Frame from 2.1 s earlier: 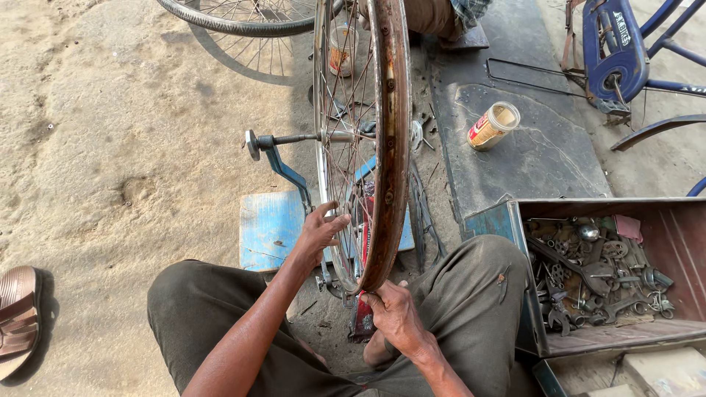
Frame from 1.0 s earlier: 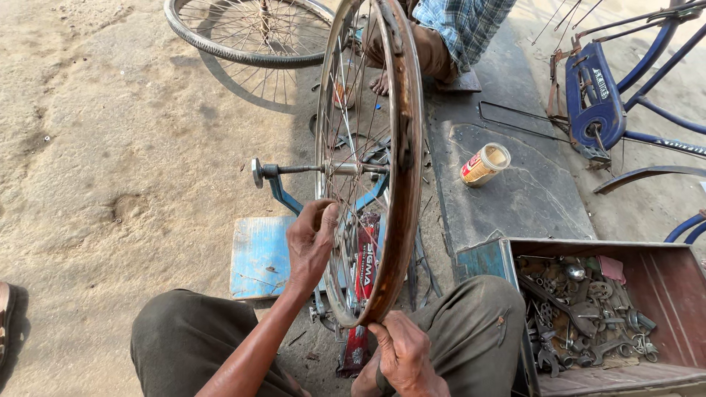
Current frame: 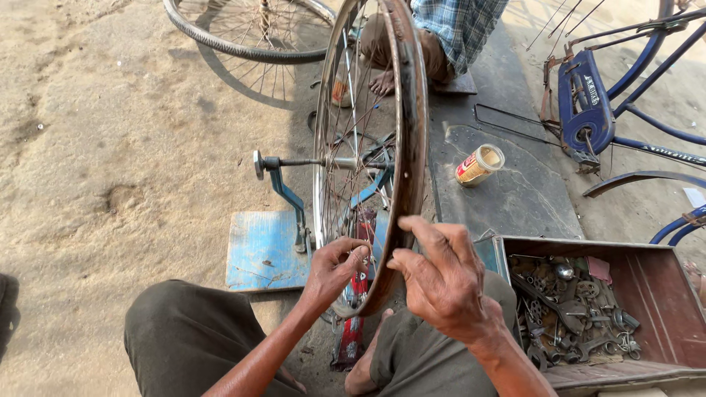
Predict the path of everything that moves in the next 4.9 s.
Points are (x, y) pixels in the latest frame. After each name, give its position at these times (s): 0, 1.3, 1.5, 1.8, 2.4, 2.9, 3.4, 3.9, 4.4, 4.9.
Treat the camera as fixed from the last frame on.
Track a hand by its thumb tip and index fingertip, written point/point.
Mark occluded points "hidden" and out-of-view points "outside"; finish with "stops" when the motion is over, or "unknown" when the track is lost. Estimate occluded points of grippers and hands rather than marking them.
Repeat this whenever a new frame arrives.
rusty bicycle wheel: (353, 163) (334, 166) (334, 167) (332, 167) (336, 185) (332, 167) (290, 170) (319, 167) (321, 165) (346, 164)
rusty spoke: hidden (368, 264) (368, 268) (365, 265) (356, 267) (362, 237) (370, 238) hidden hidden hidden
left hand: (364, 248)/(368, 247) (374, 262)/(363, 258) (371, 260)/(362, 260) (369, 262)/(359, 260) (362, 261)/(361, 260) (345, 189)/(359, 195) (353, 198)/(358, 203) (308, 202)/(304, 205) (301, 159)/(292, 162) (308, 215)/(307, 215)
right hand: (400, 264)/(399, 250) (384, 241)/(376, 235) (379, 245)/(372, 240) (379, 249)/(370, 247) (372, 266)/(362, 263) (382, 270)/(373, 270) (431, 235)/(429, 219) (462, 110)/(450, 135) (453, 141)/(437, 131) (375, 250)/(362, 248)

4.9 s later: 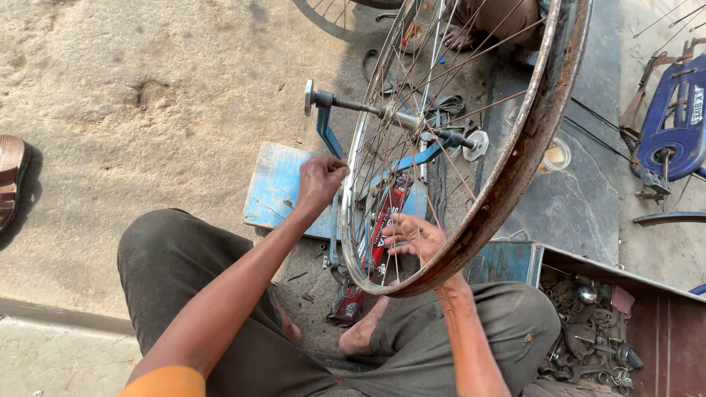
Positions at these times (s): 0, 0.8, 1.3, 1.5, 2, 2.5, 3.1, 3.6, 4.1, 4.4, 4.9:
red Sigma spoke packet: (377, 243) (377, 243) (377, 243) (377, 243) (377, 243) (377, 243) (377, 243) (379, 247) (386, 260) (366, 267) (381, 252)
rusty spoke: hidden (344, 79) (350, 99) (349, 99) (406, 145) hidden hidden hidden hidden hidden hidden
left hand: (345, 166)/(343, 166) (375, 110)/(373, 120) (373, 114)/(368, 122) (374, 116)/(373, 120) (353, 97)/(346, 107) (345, 108)/(347, 122) (361, 102)/(361, 102) (297, 227)/(292, 229) (377, 317)/(367, 307) (384, 272)/(371, 264) (374, 262)/(361, 254)
right hand: (408, 224)/(393, 216) (432, 168)/(430, 159) (415, 153)/(411, 146) (414, 152)/(411, 148) (424, 160)/(420, 162) (448, 176)/(443, 176) (502, 228)/(505, 233) (368, 212)/(386, 208) (390, 238)/(392, 233) (365, 255)/(361, 243) (390, 232)/(391, 225)

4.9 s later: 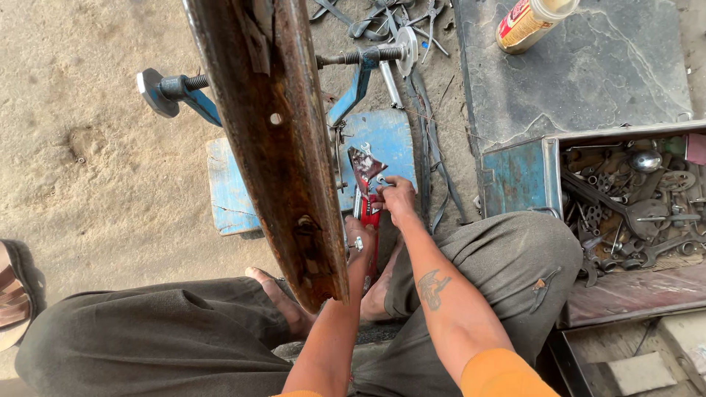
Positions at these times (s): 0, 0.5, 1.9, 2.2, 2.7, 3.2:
rusty bicycle wheel: (270, 94) (270, 94) (269, 69) (306, 55) stops
red Sigma spoke packet: (368, 210) (378, 194) (353, 263) stops
shiny silver spoke: hidden hidden hidden (575, 99) (505, 94) (492, 89)
left hand: (372, 218)/(356, 214) (368, 227)/(359, 223) (238, 108)/(264, 116) (348, 128)/(346, 138) (329, 127)/(320, 114) (327, 148)/(321, 121)
right hand: (375, 181)/(373, 173) (391, 146)/(386, 145) outside (606, 103)/(596, 106) (521, 96)/(516, 95) (511, 89)/(503, 88)

